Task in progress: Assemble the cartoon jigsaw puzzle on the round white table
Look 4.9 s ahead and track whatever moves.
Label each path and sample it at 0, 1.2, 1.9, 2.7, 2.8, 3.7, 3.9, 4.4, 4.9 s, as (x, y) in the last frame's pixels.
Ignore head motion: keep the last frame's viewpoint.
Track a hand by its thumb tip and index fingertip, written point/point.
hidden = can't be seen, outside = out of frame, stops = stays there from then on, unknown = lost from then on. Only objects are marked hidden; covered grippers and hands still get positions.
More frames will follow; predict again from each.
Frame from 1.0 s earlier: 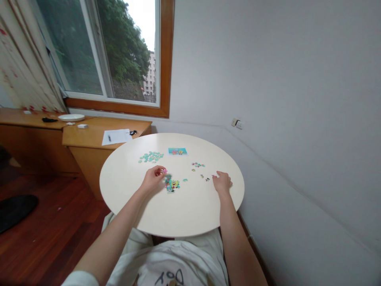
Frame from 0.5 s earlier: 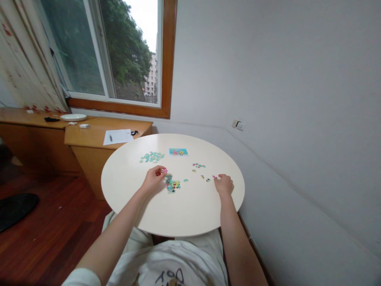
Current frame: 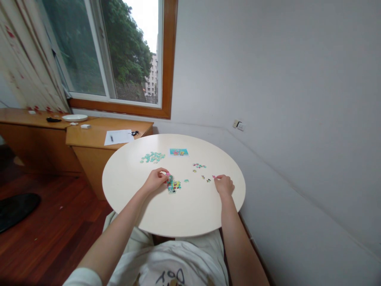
pink and teal puzzle piece: (167, 173) (171, 180) (171, 178) (164, 173) (165, 175) (170, 177) (170, 178) (169, 179) (171, 182)
pink puzzle piece: (215, 177) (213, 173) (206, 171) (180, 169) (178, 172) (173, 178) (173, 179) (172, 180) (173, 182)
left hand: (172, 176)/(169, 175) (175, 181)/(173, 181) (174, 179)/(172, 178) (168, 175)/(166, 174) (168, 175)/(166, 175) (168, 179)/(171, 180) (171, 178)/(171, 182) (172, 179)/(171, 183) (171, 184)/(171, 187)
right hand: (217, 178)/(217, 178) (214, 175)/(212, 173) (207, 172)/(205, 173) (180, 170)/(179, 169) (177, 172)/(177, 171) (173, 178)/(173, 178) stops

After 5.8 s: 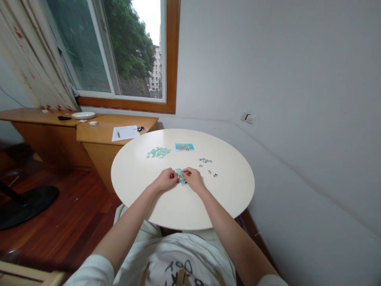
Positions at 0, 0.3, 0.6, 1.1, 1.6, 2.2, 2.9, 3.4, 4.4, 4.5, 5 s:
pink and teal puzzle piece: (177, 176) (177, 176) (177, 176) (176, 176) (177, 175) (172, 170) (171, 168) (174, 170) (178, 173) stops
left hand: (177, 179)/(176, 182) (178, 179)/(175, 182) (178, 178)/(175, 181) (178, 178)/(175, 181) (179, 179)/(175, 181) (169, 169)/(173, 171) (168, 171)/(173, 167) (172, 172)/(176, 168) (176, 175)/(180, 173) (178, 175)/(180, 175) (176, 176)/(179, 179)
right hand: (183, 174)/(181, 174) (183, 174)/(181, 174) (183, 174)/(181, 174) (183, 174)/(181, 174) (183, 173)/(181, 174) (178, 180)/(177, 179) (176, 181)/(176, 179) (183, 173)/(181, 173) (189, 169)/(186, 171) stops

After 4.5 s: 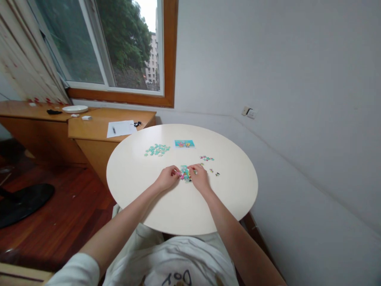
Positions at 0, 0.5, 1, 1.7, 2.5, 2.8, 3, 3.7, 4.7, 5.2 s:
pink and teal puzzle piece: (179, 173) (179, 174) (179, 172) (180, 170) (180, 170) (179, 172) (179, 172) (178, 174) (165, 171) (165, 171)
left hand: (178, 175)/(180, 174) (177, 176)/(180, 179) (177, 176)/(179, 180) (177, 176)/(179, 179) (178, 177)/(179, 179) (179, 177)/(180, 180) (179, 177)/(180, 179) (178, 176)/(179, 178) (181, 188)/(184, 182) (182, 187)/(184, 179)

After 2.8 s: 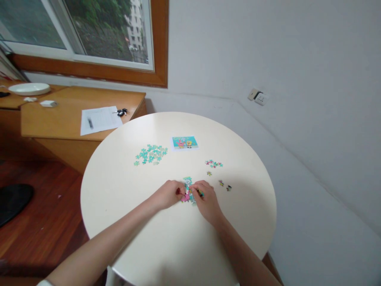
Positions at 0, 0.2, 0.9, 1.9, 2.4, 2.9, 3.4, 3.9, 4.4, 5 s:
pink and teal puzzle piece: (183, 192) (183, 193) (182, 196) (163, 195) stops
left hand: (182, 197)/(184, 200) (182, 196)/(183, 200) (181, 198)/(183, 199) (187, 217)/(189, 206) (187, 215)/(189, 201) (187, 212)/(187, 198) (185, 199)/(182, 194) (178, 199)/(180, 196) (174, 198)/(177, 194) (172, 196)/(176, 195)
right hand: (194, 188)/(189, 191) (194, 189)/(189, 191) (195, 188)/(190, 191) (199, 187)/(194, 183) (198, 187)/(193, 184) (199, 186)/(194, 183) (205, 183)/(198, 178) (208, 184)/(201, 179) (206, 183)/(199, 178) (204, 187)/(203, 185)

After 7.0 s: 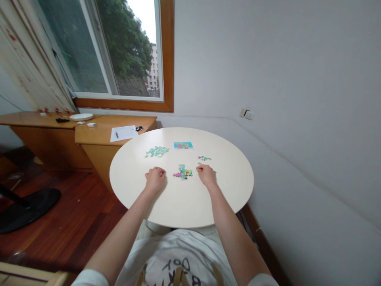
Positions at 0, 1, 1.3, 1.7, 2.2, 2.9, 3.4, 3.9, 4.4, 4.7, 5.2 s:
right hand: (199, 169)/(196, 170) (201, 169)/(196, 167) (200, 169)/(195, 167) (200, 169)/(195, 167) (199, 169)/(195, 167) (184, 174)/(177, 174) (185, 173)/(178, 174) (183, 173)/(178, 171) (185, 174)/(178, 175) (186, 174)/(178, 176) (193, 171)/(186, 170)

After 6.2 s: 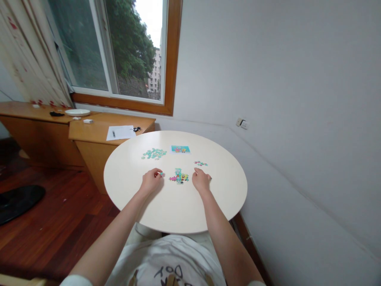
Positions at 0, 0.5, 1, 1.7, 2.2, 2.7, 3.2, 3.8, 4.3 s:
pink and teal puzzle piece: (162, 174) (162, 174) (161, 172) (161, 172) (159, 170) (159, 170) (157, 168) stops
small multicolored puzzle piece: hidden (197, 163) (196, 163) (191, 168) (191, 168) (191, 169) (194, 165) (198, 164) (199, 163)
left hand: (159, 175)/(162, 173) (159, 175)/(162, 173) (159, 173)/(162, 172) (158, 173)/(162, 171) (157, 171)/(160, 168) (158, 171)/(160, 168) (156, 171)/(159, 167) (155, 170)/(155, 166) (155, 168)/(156, 166)
right hand: (196, 173)/(192, 169) (195, 170)/(196, 169) (194, 167)/(193, 165) (191, 168)/(192, 169) (191, 169)/(192, 169) (191, 169)/(194, 169) (193, 169)/(192, 166) (197, 165)/(199, 164) (196, 164)/(199, 166)

